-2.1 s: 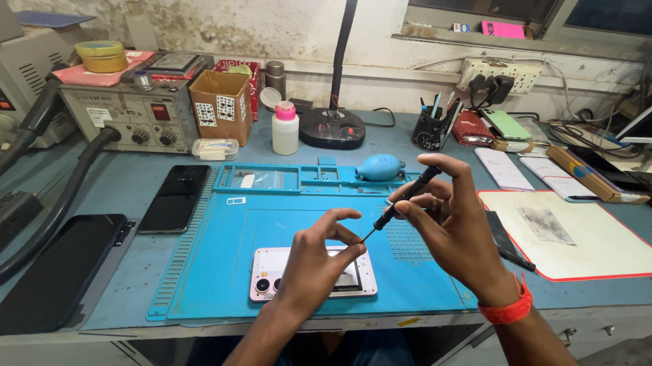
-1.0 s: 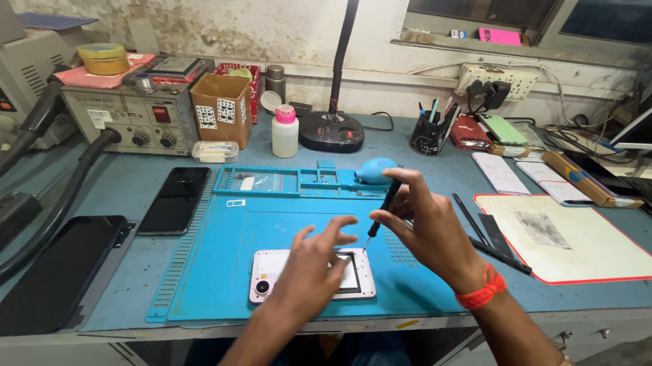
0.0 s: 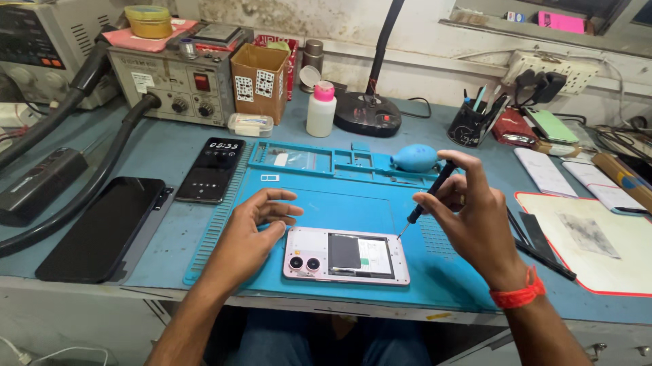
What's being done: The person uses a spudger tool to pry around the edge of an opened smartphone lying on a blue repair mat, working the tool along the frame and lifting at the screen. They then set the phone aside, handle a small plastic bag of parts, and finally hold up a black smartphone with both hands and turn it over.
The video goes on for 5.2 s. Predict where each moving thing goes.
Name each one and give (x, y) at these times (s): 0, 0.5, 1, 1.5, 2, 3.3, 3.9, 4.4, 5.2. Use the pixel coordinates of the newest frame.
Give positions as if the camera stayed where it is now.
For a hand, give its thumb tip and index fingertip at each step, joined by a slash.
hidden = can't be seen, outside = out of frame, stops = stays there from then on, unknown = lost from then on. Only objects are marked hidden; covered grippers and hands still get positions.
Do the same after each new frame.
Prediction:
black precision screwdriver: (429, 195) (423, 196) (428, 197) (424, 198) (422, 200) (424, 198) (428, 201) (432, 203) (406, 219)
left hand: (282, 227)/(294, 201) (284, 226)/(296, 201) (284, 227)/(296, 200) (306, 290)/(303, 208) (304, 290)/(297, 226) (304, 289)/(299, 227) (298, 291)/(297, 231) (305, 288)/(298, 232) (303, 290)/(299, 234)
right hand: (426, 202)/(444, 158) (419, 204)/(433, 156) (419, 202)/(438, 156) (418, 211)/(433, 160) (418, 211)/(429, 163) (411, 210)/(435, 161) (415, 212)/(447, 165) (416, 212)/(455, 168) (417, 226)/(422, 216)

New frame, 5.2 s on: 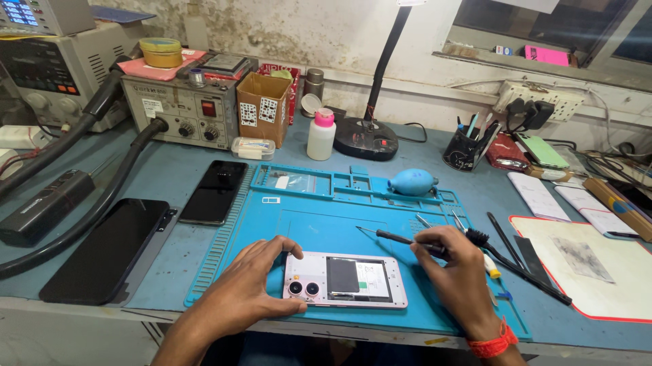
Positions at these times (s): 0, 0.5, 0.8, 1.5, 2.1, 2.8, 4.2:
black precision screwdriver: (403, 241) (396, 246) (400, 246) (430, 246) (427, 245) (280, 172) (271, 170)
left hand: (301, 313)/(298, 255) (306, 311)/(301, 255) (315, 309)/(309, 254) (337, 309)/(330, 255) (267, 192)/(270, 185) (260, 196)/(260, 188) (258, 196)/(260, 189)
right hand: (415, 248)/(419, 239) (403, 259)/(404, 241) (410, 257)/(413, 239) (438, 255)/(440, 246) (437, 250)/(438, 238) (289, 174)/(280, 169) (280, 165)/(272, 164)

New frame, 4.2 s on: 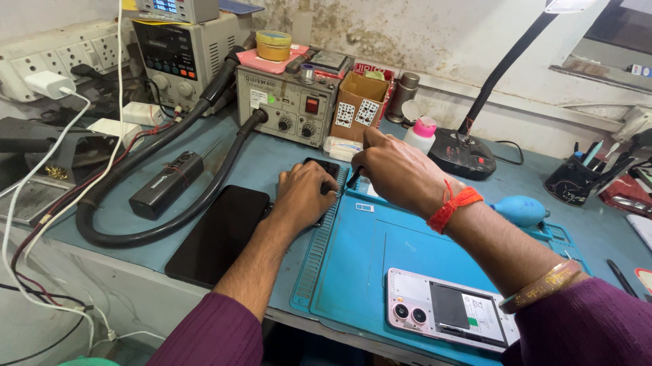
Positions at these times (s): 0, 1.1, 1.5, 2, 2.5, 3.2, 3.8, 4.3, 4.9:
black precision screwdriver: (356, 176) (360, 175) (359, 181) (362, 182) (357, 188) (360, 181) (440, 195) (488, 228) (493, 278)
left hand: (331, 198)/(334, 191) (333, 197)/(335, 192) (333, 197)/(334, 193) (329, 193)/(333, 189) (332, 190)/(336, 187) (336, 190)/(340, 186) (336, 198)/(340, 196) (338, 210)/(343, 164) (344, 227)/(345, 180)
right hand: (367, 172)/(357, 169) (372, 171)/(363, 167) (369, 178)/(362, 174) (372, 179)/(364, 174) (370, 183)/(362, 176) (374, 182)/(366, 173) (451, 200)/(448, 188) (498, 245)/(490, 230) (520, 302)/(515, 286)

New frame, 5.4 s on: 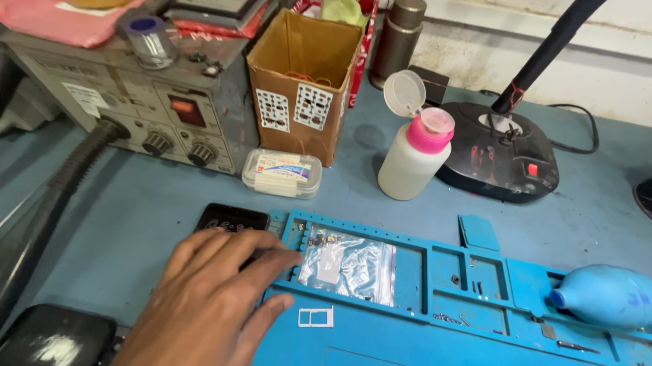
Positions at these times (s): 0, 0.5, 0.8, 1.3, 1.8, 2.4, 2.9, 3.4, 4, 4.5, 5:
small white SIM card tray: (316, 317) (316, 317) (316, 317) (316, 317) (332, 325) outside outside outside hidden hidden hidden
left hand: (282, 304)/(288, 258) (281, 257)/(292, 236) (297, 267)/(317, 249) (316, 304)/(316, 266) (324, 279)/(320, 260) outside outside/(364, 349) outside outside outside outside/(390, 362)
right hand: (562, 355)/(560, 335) (595, 362)/(595, 335) (611, 365)/(603, 336) outside outside outside outside outside outside outside outside

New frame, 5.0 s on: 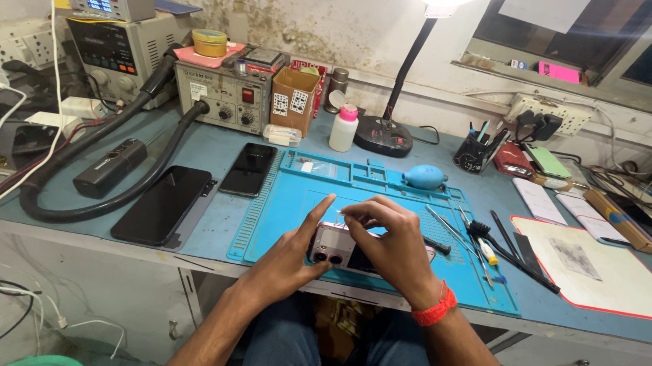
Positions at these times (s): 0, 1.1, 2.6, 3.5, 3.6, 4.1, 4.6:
small white SIM card tray: (340, 218) (342, 218) (342, 230) (339, 235) (339, 236) (336, 235) hidden
left hand: (331, 268)/(330, 194) (331, 268)/(332, 194) (331, 269)/(341, 221) stops
right hand: (346, 220)/(343, 209) (352, 214)/(351, 205) (351, 228)/(349, 219) (346, 249)/(339, 227) (351, 253)/(343, 229) (352, 257)/(346, 231) (350, 258)/(342, 236)

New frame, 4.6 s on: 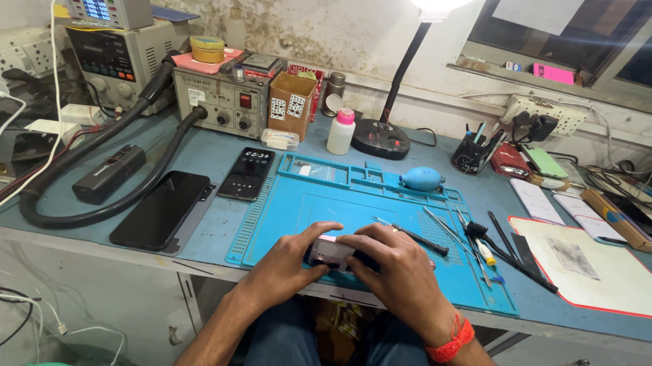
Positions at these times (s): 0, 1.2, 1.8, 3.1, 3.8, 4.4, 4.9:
pink smartphone with back cover removed: (361, 257) (357, 253) (352, 248) (321, 227) (378, 227) (373, 233) (380, 227)
left hand: (330, 272)/(340, 224) (321, 250)/(316, 203) (323, 232)/(317, 205) (295, 189)/(316, 182) (355, 205)/(374, 197) stops
right hand: (349, 261)/(341, 239) (408, 267)/(404, 243) (355, 285)/(365, 231) (359, 245)/(351, 223) (409, 225)/(368, 225) (404, 232)/(368, 224) (410, 228)/(371, 221)

